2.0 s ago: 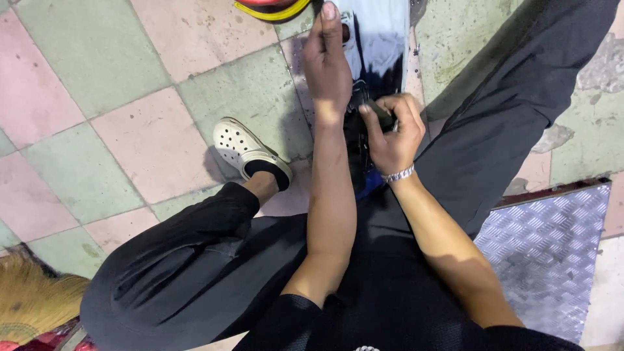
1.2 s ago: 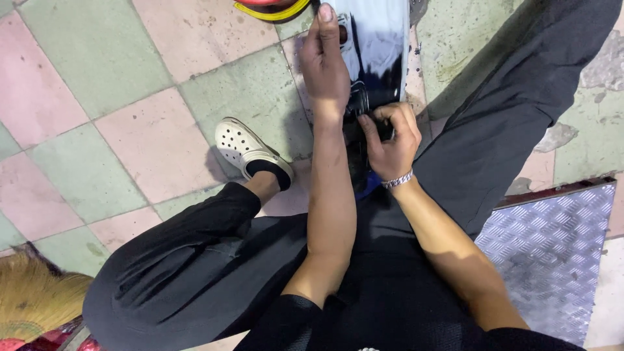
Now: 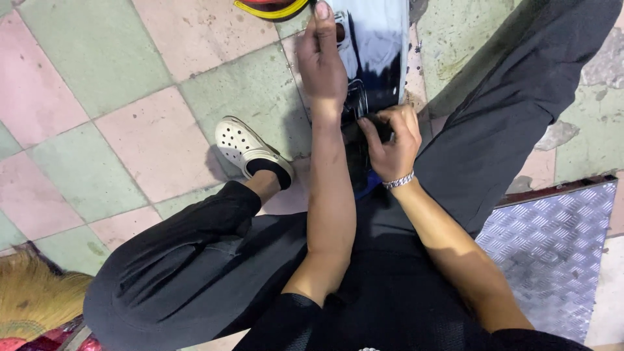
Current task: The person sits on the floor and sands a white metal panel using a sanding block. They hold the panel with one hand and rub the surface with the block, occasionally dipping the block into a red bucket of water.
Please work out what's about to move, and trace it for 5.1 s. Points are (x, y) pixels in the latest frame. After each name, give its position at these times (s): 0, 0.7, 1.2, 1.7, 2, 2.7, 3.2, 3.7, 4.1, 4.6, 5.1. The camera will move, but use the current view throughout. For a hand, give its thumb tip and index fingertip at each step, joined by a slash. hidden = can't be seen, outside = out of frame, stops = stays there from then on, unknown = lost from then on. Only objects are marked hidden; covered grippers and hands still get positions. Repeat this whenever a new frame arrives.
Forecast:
dark sanding block: (380, 128) (376, 100) (371, 102) (378, 115) (379, 114) (375, 106) (377, 107) (377, 101) stops
left hand: (319, 18)/(343, 38) (319, 18)/(347, 23) (319, 17)/(342, 14) (323, 17)/(343, 9) (324, 14)/(348, 23) (322, 13)/(346, 19) (322, 16)/(346, 24) (324, 15)/(337, 3) (323, 17)/(341, 7) (326, 17)/(340, 3) (324, 15)/outside
right hand: (364, 118)/(378, 119) (377, 93)/(394, 93) (352, 100)/(376, 89) (358, 103)/(371, 103) (360, 101)/(373, 102) (354, 97)/(372, 96) (356, 98)/(375, 99) (356, 94)/(375, 95) (358, 96)/(377, 96) (357, 93)/(375, 92) (360, 93)/(377, 97)

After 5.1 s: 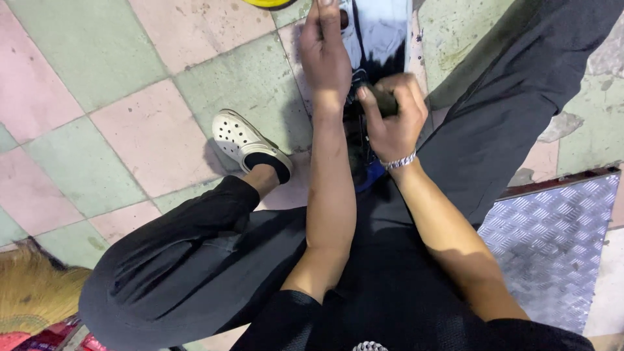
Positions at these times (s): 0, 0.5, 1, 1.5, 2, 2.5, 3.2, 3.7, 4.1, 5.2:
dark sanding block: (381, 100) (380, 115) (384, 109) (382, 94) (379, 88) (380, 91) (383, 114) (383, 114) (381, 92) (382, 87)
left hand: (324, 13)/outside (325, 9)/outside (325, 12)/(346, 8) (321, 12)/(341, 6) (317, 11)/(339, 13) (315, 11)/(332, 9) (315, 8)/(341, 14) (319, 12)/(341, 14) (319, 8)/(340, 10) (317, 11)/(336, 11)
right hand: (361, 92)/(378, 96) (363, 102)/(376, 107) (363, 100)/(377, 103) (360, 92)/(379, 87) (356, 84)/(377, 78) (355, 86)/(375, 81) (362, 104)/(376, 107) (362, 104)/(376, 106) (357, 86)/(377, 86) (357, 82)/(377, 84)

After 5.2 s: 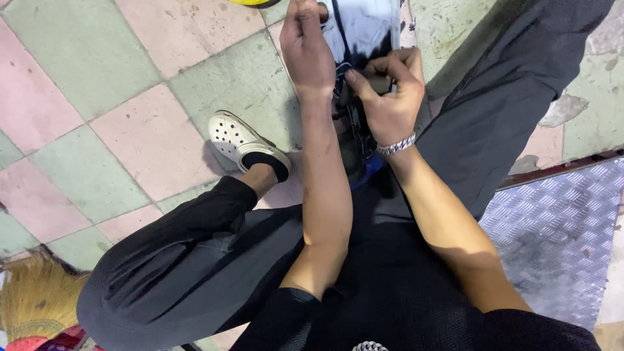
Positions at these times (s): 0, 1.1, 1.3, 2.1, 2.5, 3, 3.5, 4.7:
curved white and black panel: (364, 27) outside outside outside stops
dark sanding block: (373, 83) (381, 78) (379, 71) (382, 68) (384, 65) (380, 73) (381, 65) (381, 63)
left hand: (303, 9)/(324, 8) outside outside outside outside outside outside outside
right hand: (348, 79)/(369, 80) (350, 69)/(368, 73) (351, 62)/(368, 68) (357, 64)/(370, 59) (358, 62)/(374, 57) (352, 72)/(368, 73) (354, 65)/(368, 66) (353, 65)/(367, 65)

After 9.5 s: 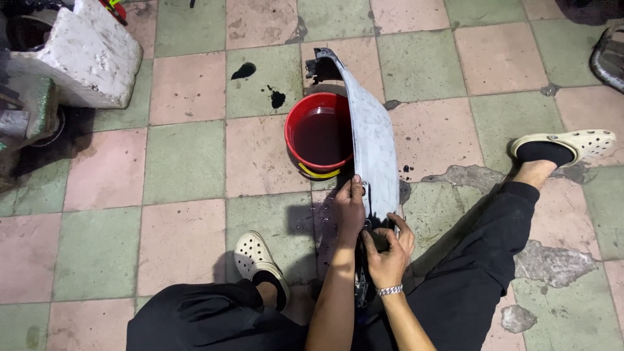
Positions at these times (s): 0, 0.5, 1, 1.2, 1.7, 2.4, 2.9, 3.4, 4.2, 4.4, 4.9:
dark sanding block: (379, 240) (377, 242) (379, 239) (380, 242) (379, 239) (378, 240) (376, 241) (379, 251) (385, 255) (381, 247) (379, 252)
left hand: (355, 177)/(364, 196) (354, 178)/(364, 195) (355, 177)/(365, 196) (357, 176)/(366, 195) (359, 178)/(367, 193) (358, 178)/(367, 194) (355, 178)/(365, 193) (354, 177)/(361, 184) (354, 178)/(351, 177) (359, 181)/(356, 180) (355, 196)/(354, 194)
right hand: (362, 231)/(373, 233) (360, 233)/(370, 235) (362, 229)/(372, 232) (363, 231)/(372, 235) (363, 230)/(372, 233) (364, 231)/(372, 234) (362, 231)/(371, 233) (360, 244)/(372, 244) (365, 252)/(381, 250) stops

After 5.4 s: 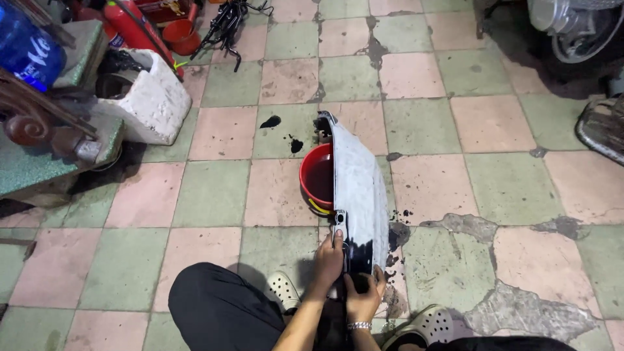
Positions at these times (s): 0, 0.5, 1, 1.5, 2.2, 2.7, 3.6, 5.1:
dark sanding block: (360, 283) (356, 290) (362, 289) (359, 285) (359, 267) (356, 269) (362, 245) (357, 244)
left hand: (339, 236)/(337, 235) (345, 238)/(329, 230) (334, 246)/(347, 198) (329, 253)/(351, 202) (330, 244)/(348, 196) (329, 243)/(349, 195) (330, 252)/(350, 204) (344, 230)/(339, 225)
right hand: (345, 278)/(356, 279) (341, 285)/(354, 283) (345, 282)/(357, 282) (343, 278)/(355, 280) (341, 263)/(353, 265) (342, 260)/(354, 261) (348, 237)/(359, 240) (353, 267)/(349, 229)

